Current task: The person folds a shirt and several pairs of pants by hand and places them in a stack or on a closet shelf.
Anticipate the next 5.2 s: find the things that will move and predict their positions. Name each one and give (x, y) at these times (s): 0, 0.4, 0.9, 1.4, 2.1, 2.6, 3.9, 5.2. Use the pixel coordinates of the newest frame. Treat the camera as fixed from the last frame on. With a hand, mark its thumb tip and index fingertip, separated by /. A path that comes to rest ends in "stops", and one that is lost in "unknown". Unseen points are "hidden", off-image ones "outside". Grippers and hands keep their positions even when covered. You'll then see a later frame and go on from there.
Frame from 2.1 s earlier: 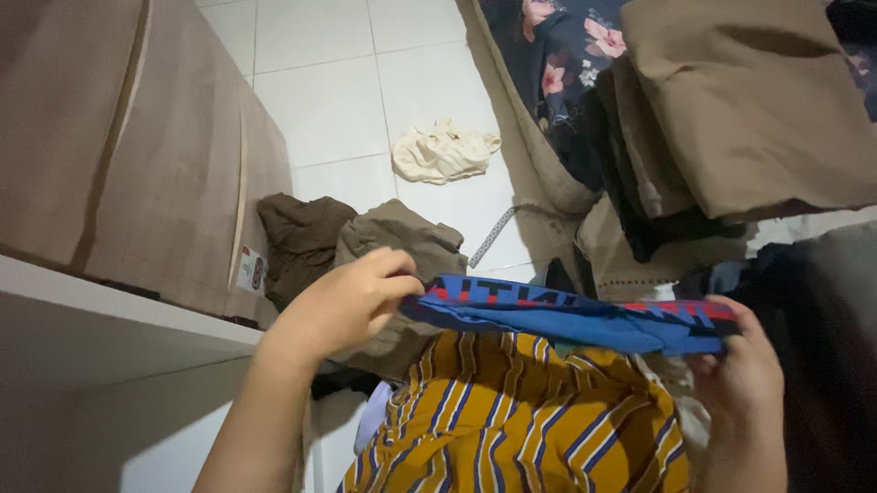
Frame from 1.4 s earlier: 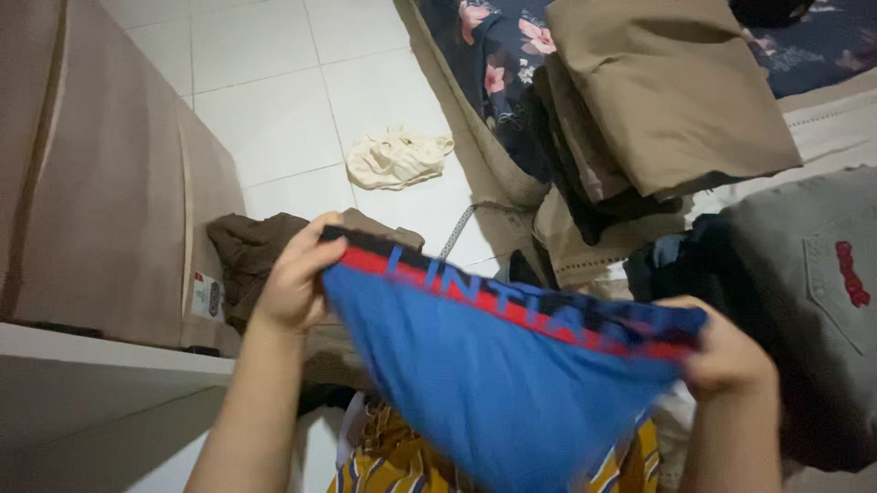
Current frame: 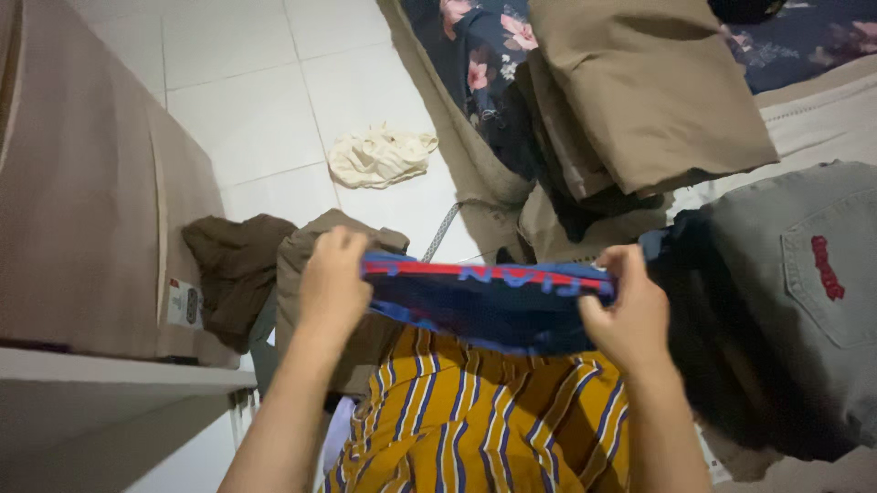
blue underwear with red-striped waistband: (486, 304) (474, 278) (485, 279) (479, 387) (489, 373) (492, 320) (464, 329) hidden
left hand: (354, 277)/(366, 250) (343, 245)/(354, 224) (342, 263)/(364, 229) (356, 305)/(378, 317) (477, 354)/(490, 308) (426, 315)/(448, 300) (464, 331)/(467, 308) unknown
right hand: (591, 292)/(602, 267) (629, 287)/(621, 269) (625, 291)/(619, 256) (603, 358)/(589, 358) (498, 364)/(487, 342) (545, 332)/(542, 306) (483, 334)/(470, 315) outside

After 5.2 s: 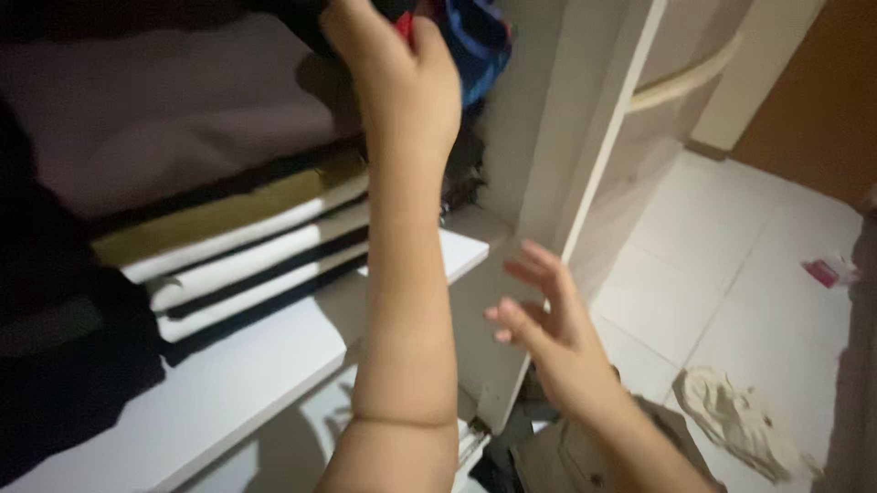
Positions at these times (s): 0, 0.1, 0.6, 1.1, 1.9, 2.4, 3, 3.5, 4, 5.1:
blue underwear with red-striped waistband: (473, 41) (459, 24) (420, 43) (414, 33) hidden hidden hidden hidden hidden hidden
gray-green quilted cap: hidden hidden hidden hidden outside outside outside (855, 444) outside hidden
left hand: (422, 10)/outside (410, 5)/outside (442, 88)/(404, 68) (462, 94)/(424, 29) outside outside outside outside outside/(854, 485) outside
right hand: (506, 304)/(527, 247) (494, 324)/(503, 274) (482, 373)/(481, 351) (558, 391)/(555, 361) outside outside outside outside outside unknown

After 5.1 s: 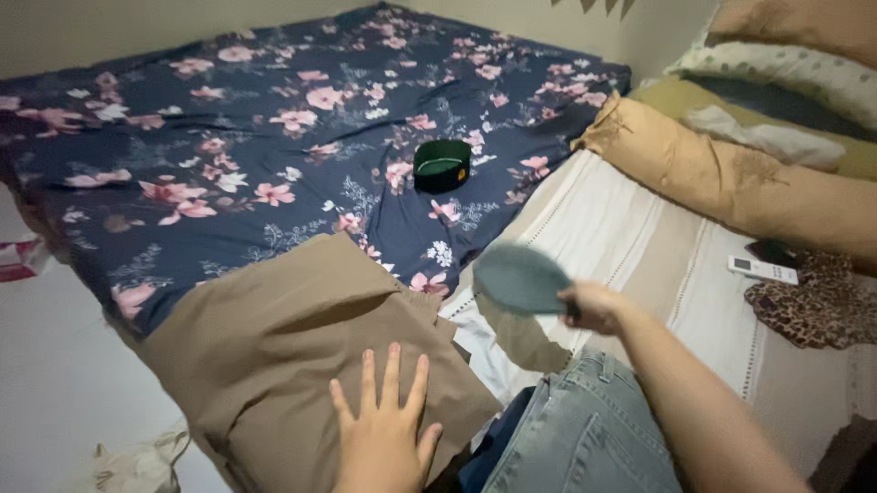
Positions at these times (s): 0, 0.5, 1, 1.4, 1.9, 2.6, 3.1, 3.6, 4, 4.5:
gray-green quilted cap: (522, 279) (526, 326) (501, 327) stops
left hand: (436, 432)/(424, 351) (432, 421)/(421, 345) outside outside outside outside outside outside outside outside
right hand: (558, 294)/(554, 296) (541, 320)/(552, 326) outside outside outside outside outside outside outside outside

